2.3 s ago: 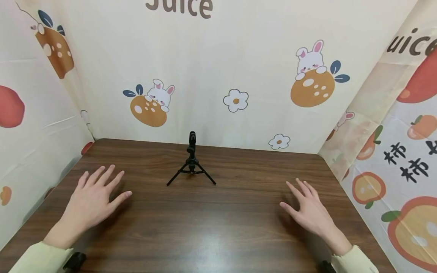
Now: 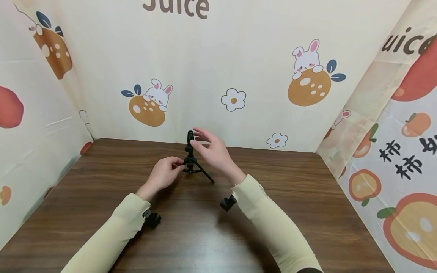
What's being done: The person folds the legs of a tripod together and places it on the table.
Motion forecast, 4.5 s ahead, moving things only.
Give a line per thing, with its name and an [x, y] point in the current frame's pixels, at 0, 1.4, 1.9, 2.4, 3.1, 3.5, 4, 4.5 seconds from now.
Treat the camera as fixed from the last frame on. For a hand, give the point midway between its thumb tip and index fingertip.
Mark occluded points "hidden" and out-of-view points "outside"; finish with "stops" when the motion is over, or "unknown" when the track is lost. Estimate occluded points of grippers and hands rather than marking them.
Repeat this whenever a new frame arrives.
right hand: [190, 135] [184, 137] [191, 139] [197, 159] [192, 180] [194, 179] [192, 174] [193, 174]

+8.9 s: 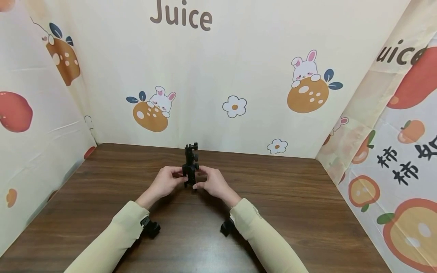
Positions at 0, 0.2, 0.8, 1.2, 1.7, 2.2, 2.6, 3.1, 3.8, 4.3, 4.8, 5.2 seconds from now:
black mini tripod: [190, 167] [190, 167] [190, 168] [191, 168] [191, 167] [191, 168] [191, 167] [195, 167] [198, 168] [207, 175] [213, 181] [213, 183]
left hand: [188, 177] [188, 178] [188, 178] [188, 178] [187, 180] [187, 183] [186, 185] [181, 181] [174, 171] [183, 174] [192, 181] [192, 182]
right hand: [191, 179] [189, 180] [189, 182] [190, 181] [190, 179] [193, 166] [192, 159] [202, 156] [216, 167] [229, 175] [234, 182] [234, 183]

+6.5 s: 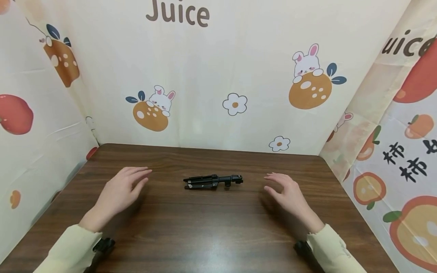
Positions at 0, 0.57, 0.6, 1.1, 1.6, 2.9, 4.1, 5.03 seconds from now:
left hand: [148, 177] [139, 183] [139, 183] unknown
right hand: [265, 184] [278, 188] [278, 188] [279, 189] [278, 189] [279, 188] [267, 191] [251, 179]

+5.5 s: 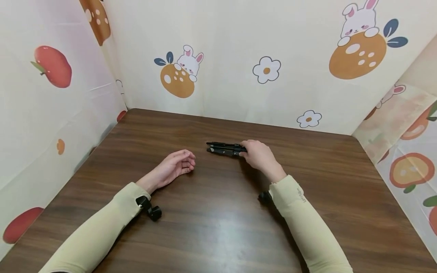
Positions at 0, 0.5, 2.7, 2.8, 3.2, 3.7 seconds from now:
black mini tripod: [234, 149] [233, 144] [255, 217] [254, 213] [240, 214] [264, 175]
left hand: [191, 156] [213, 134] [275, 236] [275, 237] [261, 226] [270, 181]

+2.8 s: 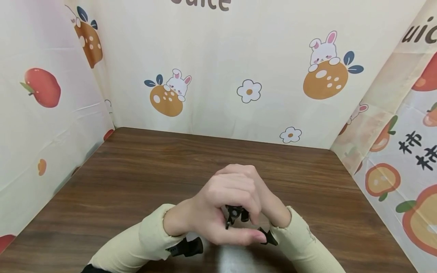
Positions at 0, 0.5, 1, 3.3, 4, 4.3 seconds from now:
black mini tripod: [237, 214] [225, 216] [247, 182] [240, 184] [249, 191] [257, 190]
left hand: [257, 236] [244, 226] [249, 181] [247, 208] [244, 218] [254, 209]
right hand: [219, 189] [225, 190] [219, 178] unknown

